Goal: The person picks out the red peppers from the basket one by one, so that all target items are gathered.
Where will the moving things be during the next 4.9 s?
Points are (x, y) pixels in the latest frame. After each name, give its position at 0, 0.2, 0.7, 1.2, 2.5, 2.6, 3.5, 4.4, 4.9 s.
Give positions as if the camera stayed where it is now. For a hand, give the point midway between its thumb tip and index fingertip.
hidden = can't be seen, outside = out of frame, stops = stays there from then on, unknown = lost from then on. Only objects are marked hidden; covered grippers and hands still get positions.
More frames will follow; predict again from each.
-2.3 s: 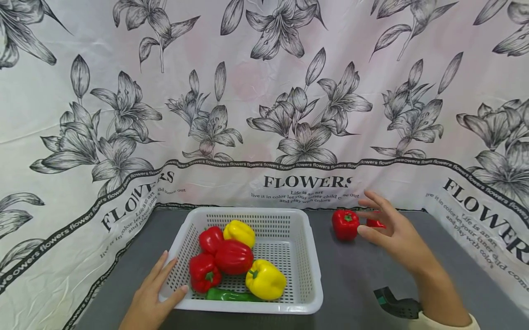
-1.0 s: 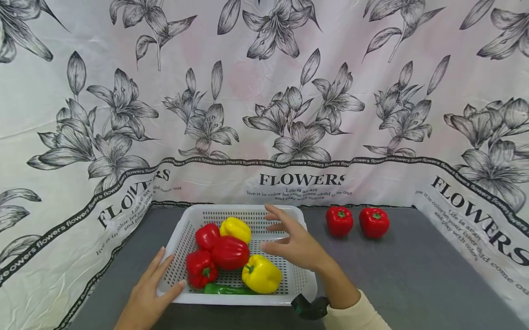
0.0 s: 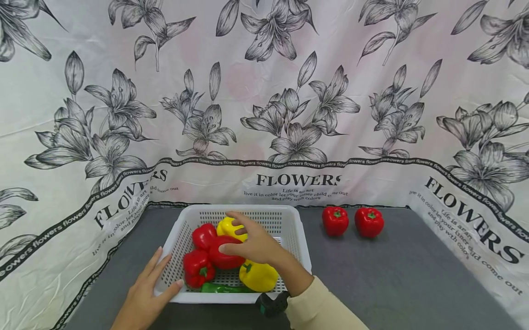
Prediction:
red bell pepper: (224, 253) (224, 253) (224, 250) (221, 253) (222, 248) (222, 247) (240, 240) (287, 238) (316, 229)
right hand: (227, 230) (224, 233) (225, 247) (223, 250) (220, 239) (221, 237) (244, 229) (294, 231) (324, 223)

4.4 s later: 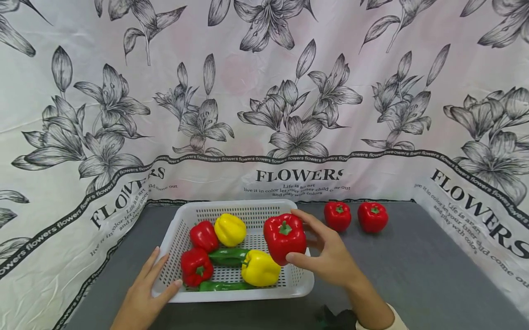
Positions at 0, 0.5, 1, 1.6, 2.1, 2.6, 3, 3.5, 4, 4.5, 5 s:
red bell pepper: (285, 238) (316, 228) (343, 216) (380, 207) (400, 202) (412, 202) (412, 204) (410, 211) (405, 217) stops
right hand: (293, 230) (324, 222) (353, 213) (390, 206) (412, 202) (423, 201) (424, 201) (418, 207) (412, 214) (412, 214) (414, 210)

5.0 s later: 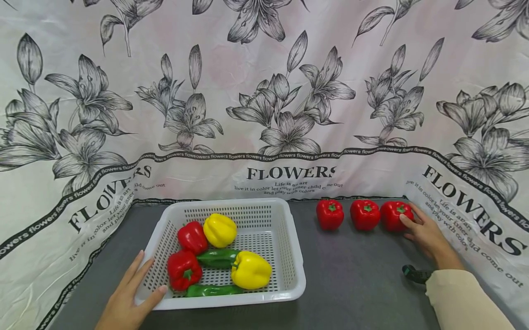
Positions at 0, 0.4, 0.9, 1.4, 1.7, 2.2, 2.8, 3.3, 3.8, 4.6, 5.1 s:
right hand: (407, 207) (408, 207) (424, 206) (434, 199) (434, 195) (430, 186) (404, 189) (368, 191) (318, 195) (238, 213) (209, 222)

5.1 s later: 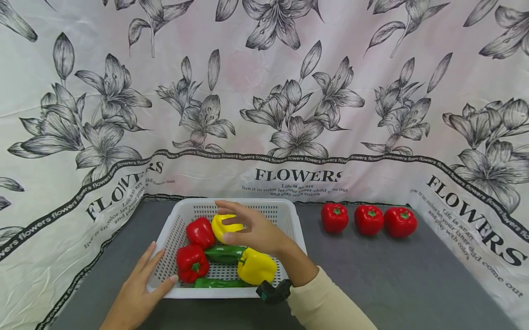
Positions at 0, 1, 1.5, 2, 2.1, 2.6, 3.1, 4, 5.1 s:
red bell pepper: (193, 263) (193, 263) (193, 263) (193, 263) (193, 263) (191, 267) (191, 268) (189, 274) (193, 262)
right hand: (223, 217) (208, 229) (204, 241) (201, 252) (200, 255) (201, 261) (199, 263) (189, 261) (199, 255)

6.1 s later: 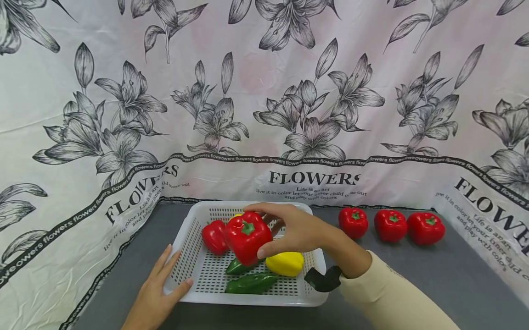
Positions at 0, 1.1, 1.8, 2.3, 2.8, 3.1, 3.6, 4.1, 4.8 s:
red bell pepper: (249, 237) (331, 234) (366, 240) (373, 244) (373, 249) (373, 252) (370, 257) stops
right hand: (254, 229) (338, 227) (373, 234) (380, 238) (380, 243) (378, 246) (377, 251) stops

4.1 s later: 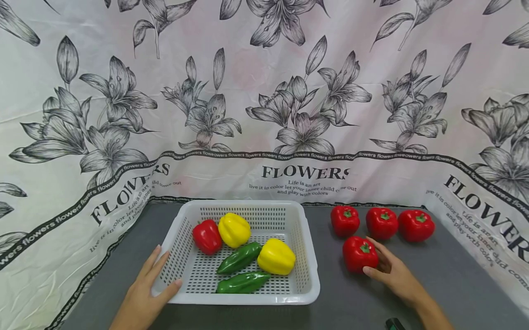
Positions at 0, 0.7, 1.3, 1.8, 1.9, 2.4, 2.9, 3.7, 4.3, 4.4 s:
right hand: (367, 249) (368, 249) (391, 234) (391, 220) (389, 219) (367, 203) (336, 190) (295, 184) (261, 186) (256, 187)

